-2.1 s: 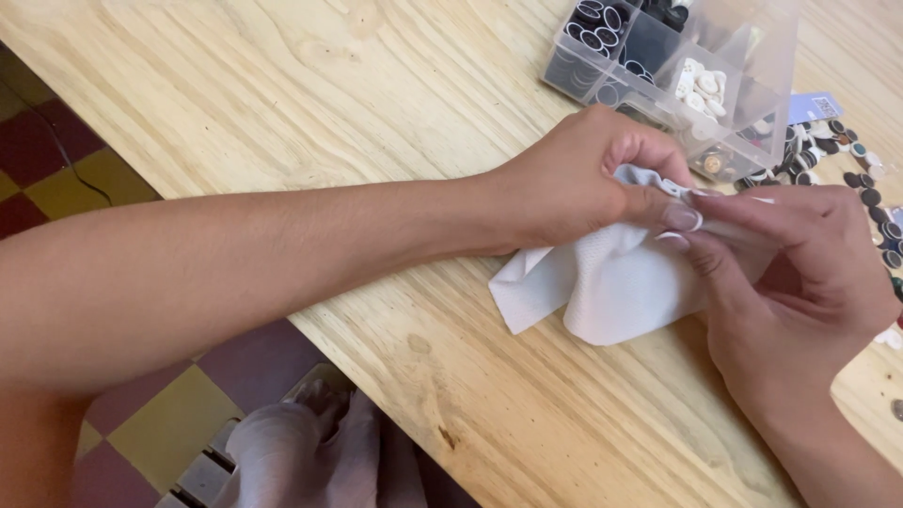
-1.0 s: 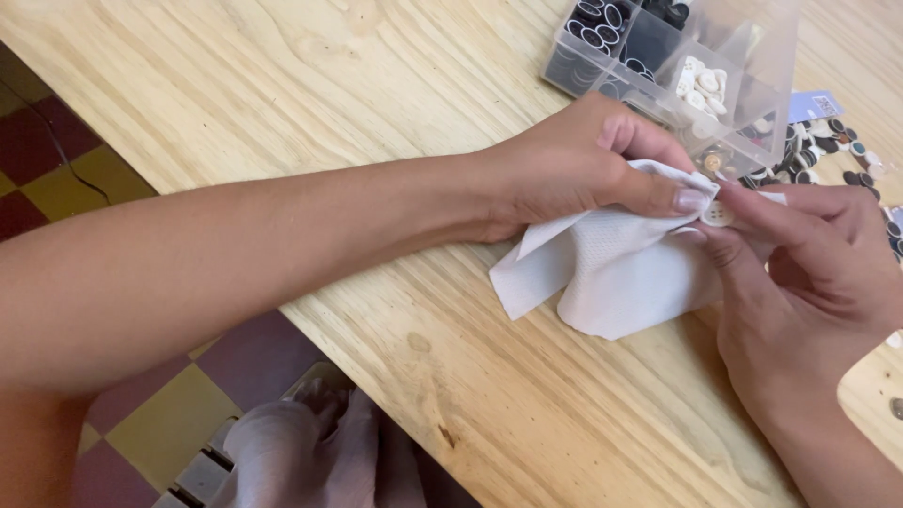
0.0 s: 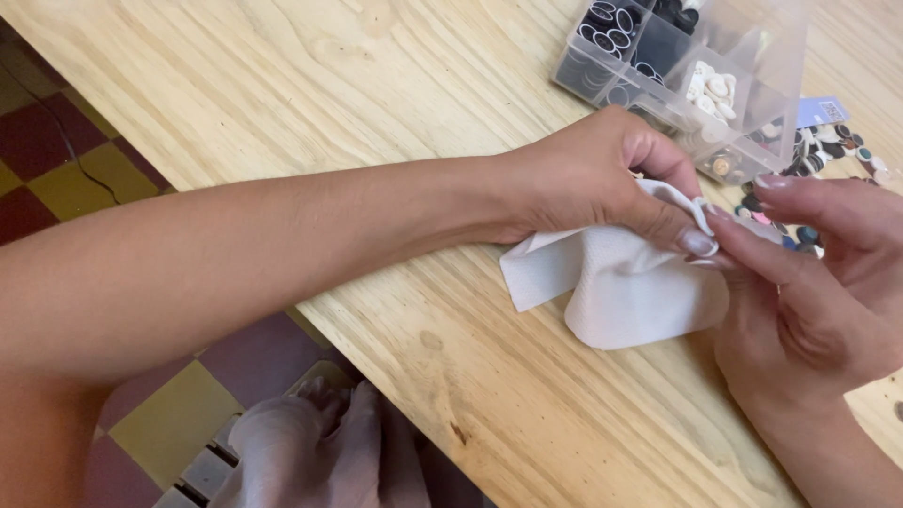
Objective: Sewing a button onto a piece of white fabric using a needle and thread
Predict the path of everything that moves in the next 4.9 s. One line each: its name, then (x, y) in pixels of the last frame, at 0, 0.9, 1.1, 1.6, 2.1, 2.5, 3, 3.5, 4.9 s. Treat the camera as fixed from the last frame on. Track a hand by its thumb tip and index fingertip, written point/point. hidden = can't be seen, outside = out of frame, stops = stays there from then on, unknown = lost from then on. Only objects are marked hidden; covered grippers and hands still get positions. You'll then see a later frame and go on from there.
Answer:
left hand: (705, 254)/(699, 220) (688, 222)/(695, 227) (691, 235)/(684, 228) (705, 243)/(689, 234) (709, 251)/(687, 227) (704, 250)/(690, 233) (712, 255)/(698, 235) (714, 268)/(694, 241) (704, 252)/(694, 240)
right hand: (711, 225)/(720, 223) (686, 228)/(709, 197) (680, 228)/(705, 204) (698, 222)/(728, 227) (709, 229)/(713, 222) (695, 229)/(722, 239) (702, 221)/(735, 229) (707, 232)/(732, 250) (685, 237)/(742, 250)

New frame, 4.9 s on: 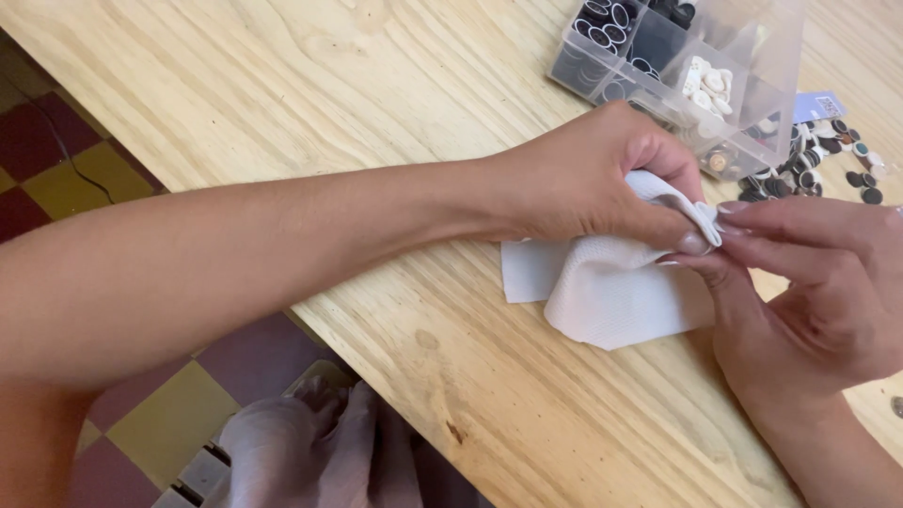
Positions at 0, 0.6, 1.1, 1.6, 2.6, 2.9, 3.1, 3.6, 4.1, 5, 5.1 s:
white fabric piece: (624, 282) (618, 282) (610, 269) (611, 273) (620, 280) stops
white four-hole button: (707, 213) (691, 211) (693, 229) hidden hidden hidden hidden hidden hidden hidden hidden
left hand: (700, 248)/(691, 237) (697, 249)/(681, 228) (685, 236)/(685, 222) (693, 244)/(674, 227) (699, 238)/(693, 232) (704, 235)/(699, 231) (701, 241)/(692, 233) (704, 239)/(695, 232) (708, 238)/(695, 231) (706, 240)/(696, 241) (708, 237)/(698, 233)
right hand: (681, 234)/(739, 247) (674, 223)/(714, 243) (669, 230)/(724, 233) (684, 230)/(702, 219) (707, 216)/(717, 226) (673, 232)/(741, 228) (698, 221)/(719, 226) (704, 226)/(721, 221) (697, 216)/(722, 214) (699, 228)/(721, 219) (702, 237)/(719, 206)

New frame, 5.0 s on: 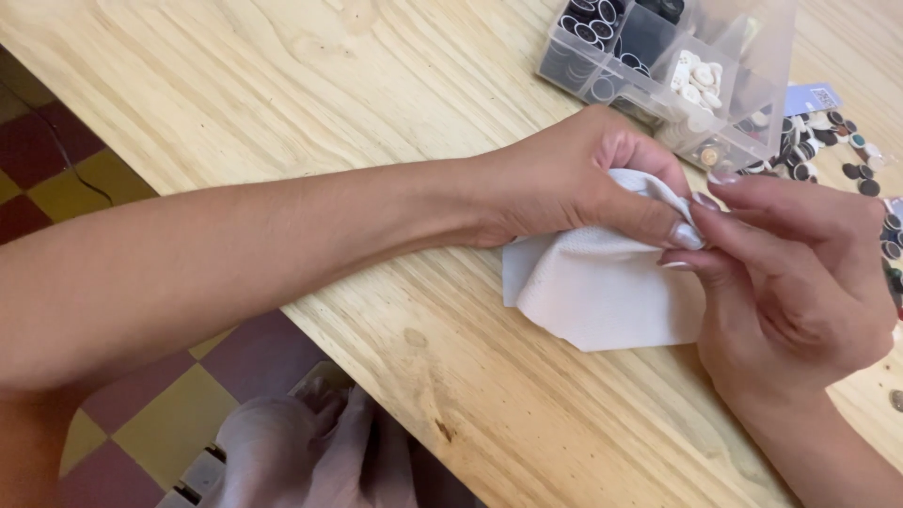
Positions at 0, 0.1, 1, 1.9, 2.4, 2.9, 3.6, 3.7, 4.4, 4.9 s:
white fabric piece: (607, 278) (608, 275) (607, 279) (627, 276) (618, 254) (597, 266) (601, 268) (600, 270) (611, 246) (605, 266)
left hand: (690, 232)/(682, 234) (691, 229)/(683, 225) (692, 242)/(690, 237) (707, 232)/(712, 228) (713, 213)/(699, 207) (672, 262)/(648, 225) (656, 254)/(652, 225) (667, 239)/(659, 219) (660, 195)/(661, 192) (668, 238)/(663, 222)
right hand: (687, 221)/(707, 211) (689, 230)/(705, 198) (689, 236)/(701, 224) (692, 238)/(722, 214) (666, 234)/(682, 196) (642, 241)/(663, 215) (651, 237)/(680, 211) (654, 226)/(681, 207) (671, 199)/(685, 183) (670, 234)/(694, 228)

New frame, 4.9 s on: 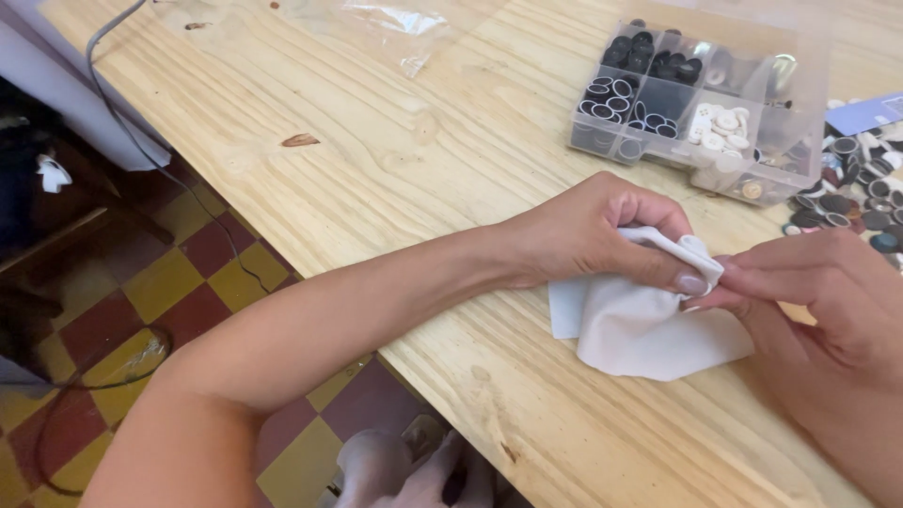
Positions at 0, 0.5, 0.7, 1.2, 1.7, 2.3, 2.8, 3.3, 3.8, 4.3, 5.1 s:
white fabric piece: (646, 319) (653, 300) (650, 304) (652, 311) (671, 296) (676, 294) (675, 325) (671, 339) (668, 346) (671, 332) (661, 312)
white four-hole button: (693, 246) (706, 242) (689, 229) (701, 254) (796, 165) hidden hidden hidden hidden hidden hidden
dark white-rimmed button: hidden hidden hidden hidden hidden hidden hidden hidden (892, 164) (766, 271) (699, 278)
left hand: (695, 290)/(694, 274) (701, 248)/(710, 246) (707, 273)/(690, 251) (706, 265)/(701, 267) (700, 250)/(707, 233) (697, 242)/(717, 237) (704, 269)/(704, 277) (705, 288)/(695, 297) (704, 293)/(700, 301) (699, 270)/(696, 274) (606, 189)/(626, 202)
right hand: (712, 283)/(730, 277) (721, 243)/(737, 235) (727, 244)/(724, 249) (698, 257)/(724, 246) (806, 164)/(815, 160) (777, 136)/(727, 144) (815, 353)/(784, 346) outside (894, 157)/outside (777, 280)/(770, 264) (693, 290)/(704, 269)

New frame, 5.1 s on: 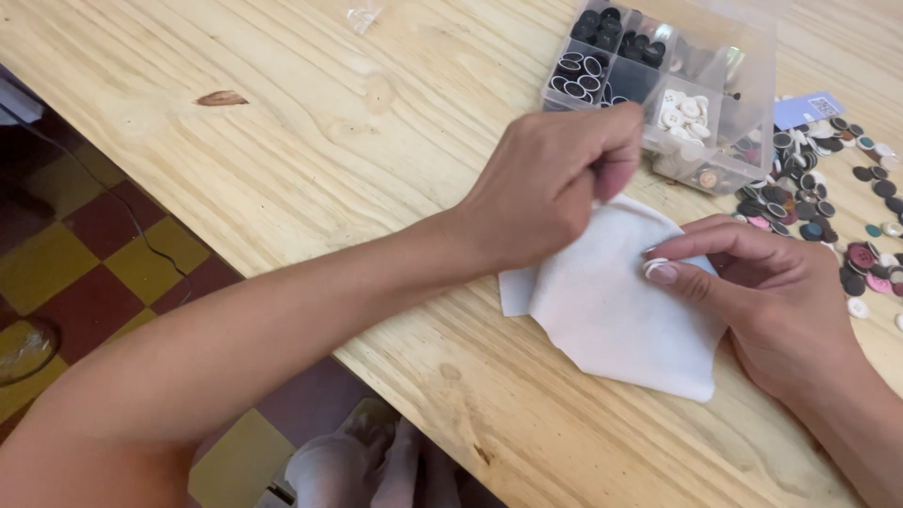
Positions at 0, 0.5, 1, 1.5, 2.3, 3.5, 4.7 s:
white fabric piece: (624, 299) (651, 287) (654, 295) (647, 288) (645, 286) (632, 276) (631, 277)
dark white-rimmed button: (655, 264) (680, 239) (677, 239) (675, 238) hidden hidden hidden
left hand: (578, 172)/(602, 187) (699, 222)/(678, 208) (688, 234)/(668, 215) (651, 249)/(668, 247) (675, 211)/(667, 236) (671, 203)/(619, 222) (670, 245)/(656, 226)
right hand: (649, 275)/(659, 254) (684, 239)/(717, 220) (682, 243)/(699, 221) (678, 236)/(705, 220) (685, 244)/(707, 201) (666, 252)/(682, 215) (673, 244)/(679, 212)

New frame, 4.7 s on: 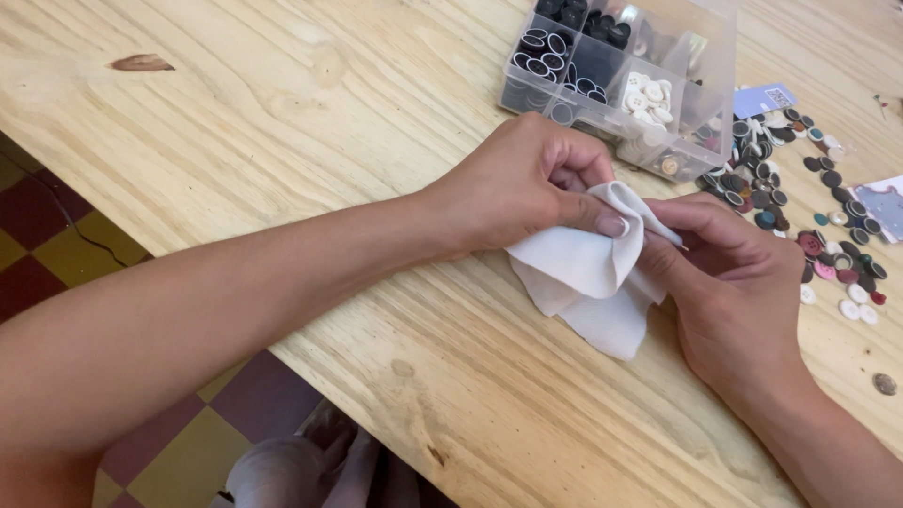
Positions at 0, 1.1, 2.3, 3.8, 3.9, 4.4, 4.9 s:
white fabric piece: (593, 268) (570, 277) (641, 252) (653, 304) (647, 299) (616, 278) (611, 279)
dark white-rimmed button: hidden hidden (753, 261) (679, 258) (673, 252) hidden hidden
left hand: (631, 235)/(617, 215) (619, 234)/(608, 231) (611, 130)/(593, 208) (672, 233)/(644, 247) (675, 223)/(649, 235) (663, 149)/(654, 212) (658, 229)/(656, 213)
right hand: (634, 235)/(640, 202) (640, 249)/(636, 225) (759, 230)/(766, 214) (692, 256)/(701, 239) (681, 251)/(686, 232) (660, 224)/(692, 205) (660, 215)/(690, 201)

